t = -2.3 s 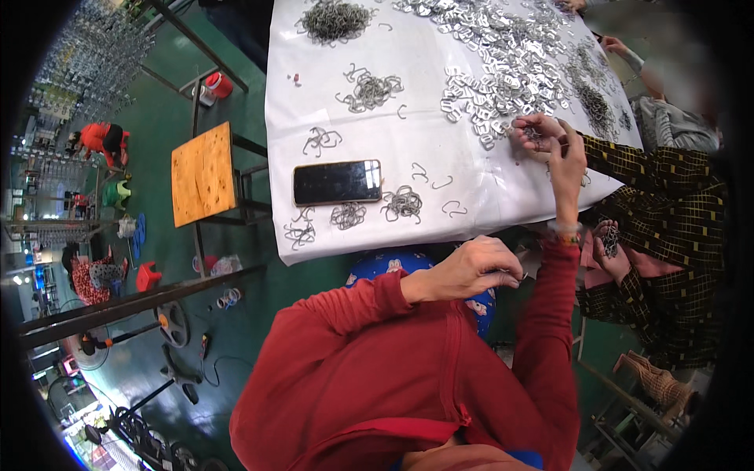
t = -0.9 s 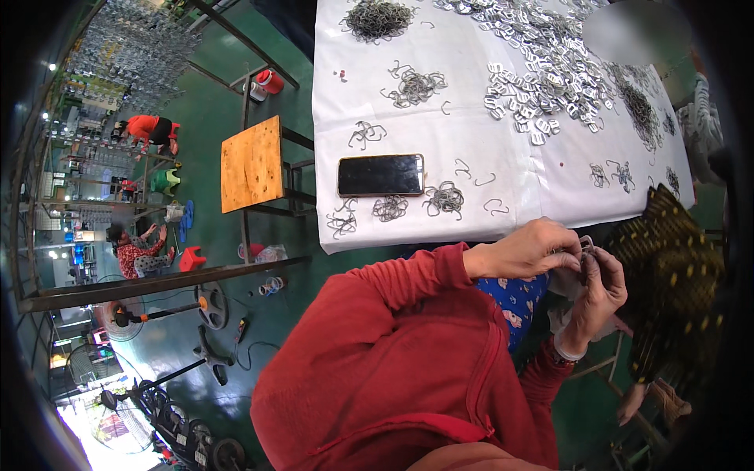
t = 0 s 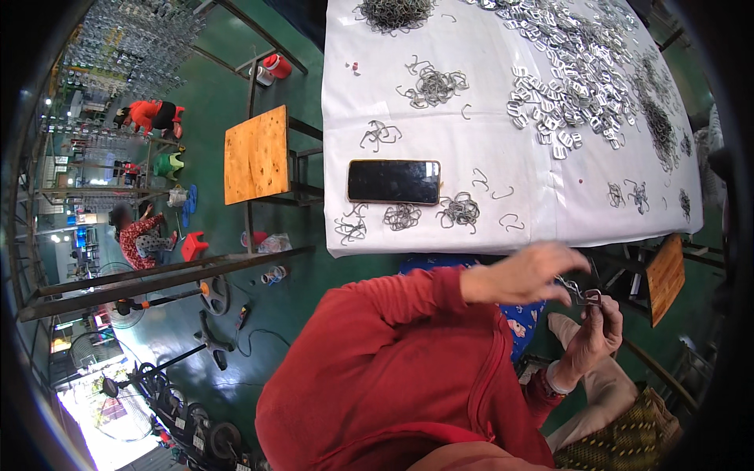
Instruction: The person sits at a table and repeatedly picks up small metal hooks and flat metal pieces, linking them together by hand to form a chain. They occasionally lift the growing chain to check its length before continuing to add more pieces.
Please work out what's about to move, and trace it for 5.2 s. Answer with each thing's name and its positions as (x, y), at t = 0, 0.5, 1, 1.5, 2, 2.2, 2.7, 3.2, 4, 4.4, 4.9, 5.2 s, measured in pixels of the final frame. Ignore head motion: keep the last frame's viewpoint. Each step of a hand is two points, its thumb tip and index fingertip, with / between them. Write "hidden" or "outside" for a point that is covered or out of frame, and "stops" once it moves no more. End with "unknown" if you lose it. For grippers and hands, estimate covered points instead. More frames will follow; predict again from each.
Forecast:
long chain of metal hooks and buckles: (580, 292) (561, 282) (571, 281) (588, 296) (594, 285) (595, 282) (600, 270) (578, 270) (577, 286) (590, 282) (570, 301) (568, 294)
flat silver metal buckle: hidden hidden hidden hidden (566, 139) (573, 163) (603, 267) (598, 274) hidden hidden hidden hidden
left hand: (562, 293)/(577, 265) (393, 97)/(392, 94) (549, 225)/(551, 221) (575, 296)/(586, 296) (559, 295)/(570, 293) (562, 286)/(573, 283) (588, 278)/(591, 272) (474, 114)/(472, 110) (588, 270)/(594, 262) (584, 284)/(598, 281) (555, 302)/(570, 302) (556, 291)/(566, 291)
right hand: (592, 309)/(600, 304) (589, 306)/(597, 301) (580, 294)/(587, 289) (595, 297)/(600, 288) (559, 159)/(558, 142) (579, 168)/(575, 157) (601, 281)/(608, 274) (597, 287)/(604, 282) (596, 290)/(602, 281) (590, 297)/(599, 290) (582, 146)/(585, 130) (572, 146)/(573, 139)

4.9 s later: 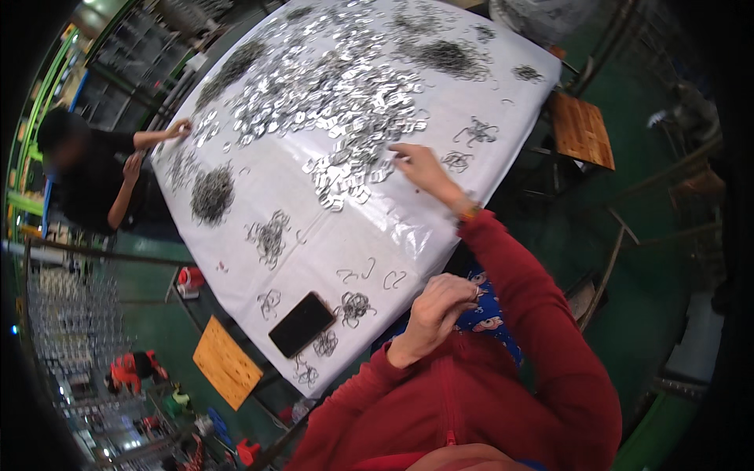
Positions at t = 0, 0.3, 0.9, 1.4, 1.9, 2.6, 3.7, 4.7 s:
long chain of metal hooks and buckles: (477, 292) (471, 288) (474, 262) (463, 267) (466, 268) (481, 266) (612, 232) (664, 414)
flat silver metal buckle: hidden (388, 162) (472, 254) (491, 249) (490, 254) (497, 241) hidden hidden
left hand: (468, 303)/(475, 296) (461, 296)/(464, 291) (467, 275)/(469, 267) (316, 230)/(314, 227) (289, 221)/(281, 227) (341, 194)/(341, 185) (615, 223)/(622, 208) (490, 222)/(495, 214)
right hand: (396, 163)/(388, 147) (394, 169)/(390, 162) (488, 257)/(482, 245) (499, 258)/(502, 253) (500, 264)/(500, 257) (511, 250)/(509, 241) (619, 220)/(634, 211) unknown

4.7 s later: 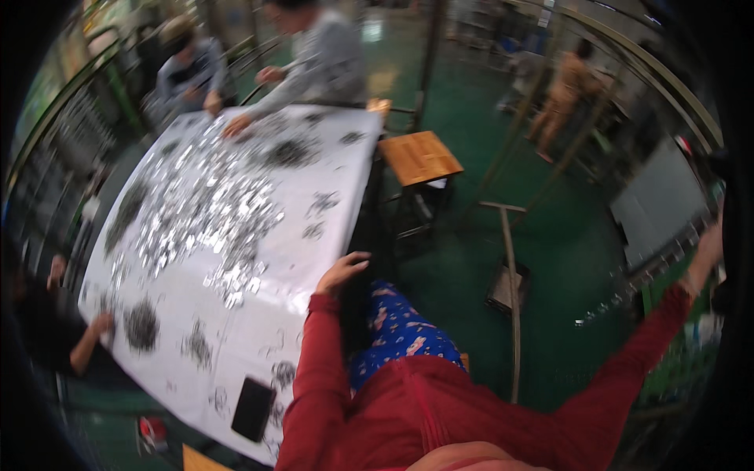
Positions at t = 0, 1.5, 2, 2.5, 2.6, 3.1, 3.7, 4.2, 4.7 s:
clump of dark wire hooks: (287, 153) (287, 153) (287, 153) (287, 153) (287, 153) (287, 153) (288, 161) (297, 121) (290, 115)
left hand: (364, 266)/(367, 259) (360, 274)/(361, 268) (361, 274)/(361, 268) (378, 279)/(381, 267) (380, 296)/(385, 286) (240, 294)/(220, 275) (257, 288)/(247, 270) (257, 287)/(247, 269) (260, 277)/(248, 260)

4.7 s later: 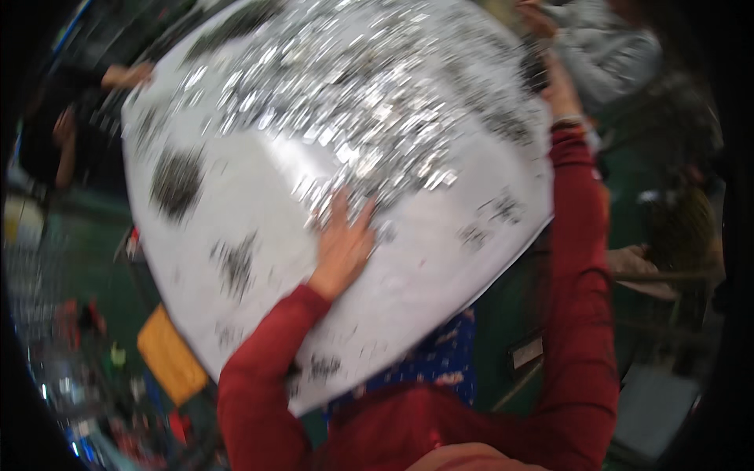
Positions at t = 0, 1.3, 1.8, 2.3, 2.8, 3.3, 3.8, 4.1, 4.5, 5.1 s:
short chain of metal hooks and buckles: hidden hidden hidden (400, 261) (414, 340) (403, 342) (395, 336) (404, 316) (430, 295) (497, 326)
clump of dark wire hooks: (534, 65) (258, 248) stops
flat silver metal buckle: hidden hidden hidden hidden hidden hidden (403, 219) (411, 294) (433, 292) (504, 320)
small wire hook: hidden hidden hidden (372, 311) (410, 330) hidden hidden hidden hidden hidden
left hand: (374, 231)/(372, 199) (272, 317)/(270, 310) (319, 274)/(319, 270) (373, 326)/(371, 319) (407, 341)/(401, 335) (394, 348)/(395, 341) (390, 343)/(388, 337) (403, 322)/(402, 315) (384, 281)/(371, 254) (335, 249)/(339, 241)
right hand: (538, 68)/(540, 55) (357, 213)/(331, 181) (453, 228)/(445, 211) (408, 264)/(405, 254) (422, 342)/(418, 331) (425, 257)/(420, 244) (407, 218)/(399, 205) (421, 296)/(414, 273) (442, 301)/(445, 290) (509, 330)/(515, 320)

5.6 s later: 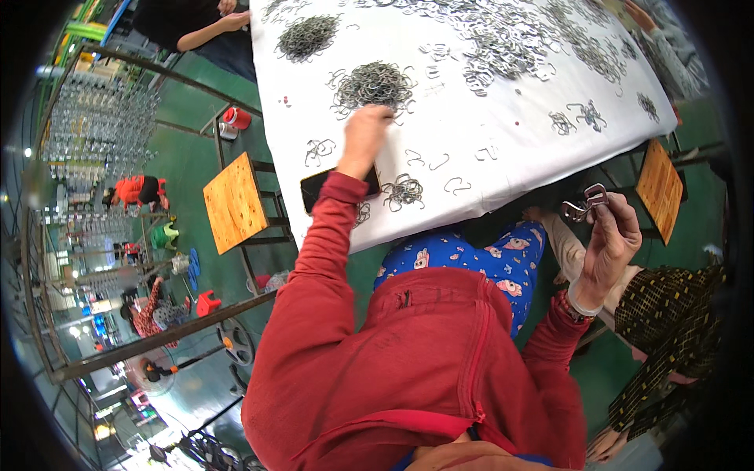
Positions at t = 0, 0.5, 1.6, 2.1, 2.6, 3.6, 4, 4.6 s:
short chain of metal hooks and buckles: (584, 203) (596, 240) (612, 296) (611, 283) (608, 265) (600, 265) (583, 254) (552, 236)
flat silver metal buckle: (595, 194) (599, 228) hidden (625, 279) (622, 261) (605, 268) (588, 257) hidden
left hand: (393, 120)/(393, 116) (368, 102)/(370, 95) (438, 127)/(439, 119) (443, 150)/(442, 147) (347, 172)/(347, 164) (361, 144)/(361, 135) (397, 124)/(398, 121) (552, 231)/(555, 223)
right hand: (599, 210)/(609, 198) (597, 242)/(604, 232) (614, 306)/(624, 299) (622, 293)/(634, 286) (622, 272)/(631, 265) (608, 279)/(615, 271) (591, 268)/(595, 259) (560, 238)/(564, 231)

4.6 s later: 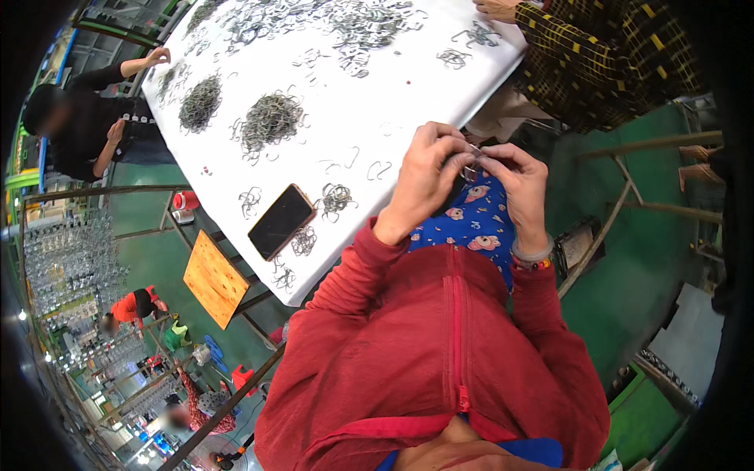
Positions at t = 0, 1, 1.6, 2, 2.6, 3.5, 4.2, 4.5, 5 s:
short chain of metal hooks and buckles: (472, 162) hidden (457, 129) (447, 133) (464, 132) (477, 145) (478, 145) (485, 156) (492, 157)
clump of dark wire hooks: (271, 119) (271, 119) (271, 119) (271, 119) (271, 119) (271, 119) (280, 113) (249, 114) (250, 131)
flat silver metal buckle: hidden (365, 65) (457, 127) (456, 132) (471, 132) hidden hidden hidden hidden
left hand: (467, 158)/(466, 149) (458, 189)/(458, 182) (458, 148)/(455, 143) (349, 64)/(346, 65) (322, 76)/(318, 66) (462, 151)/(458, 144) (294, 118)/(284, 94) (256, 110)/(251, 96) (322, 100)/(317, 99)
right hand: (484, 160)/(484, 152) (365, 73)/(368, 66) (470, 135)/(466, 122) (468, 139)/(467, 129) (484, 141)/(483, 129) (486, 154)/(487, 143) (504, 150)/(506, 141) (510, 151)/(511, 141) (515, 157)/(518, 146)

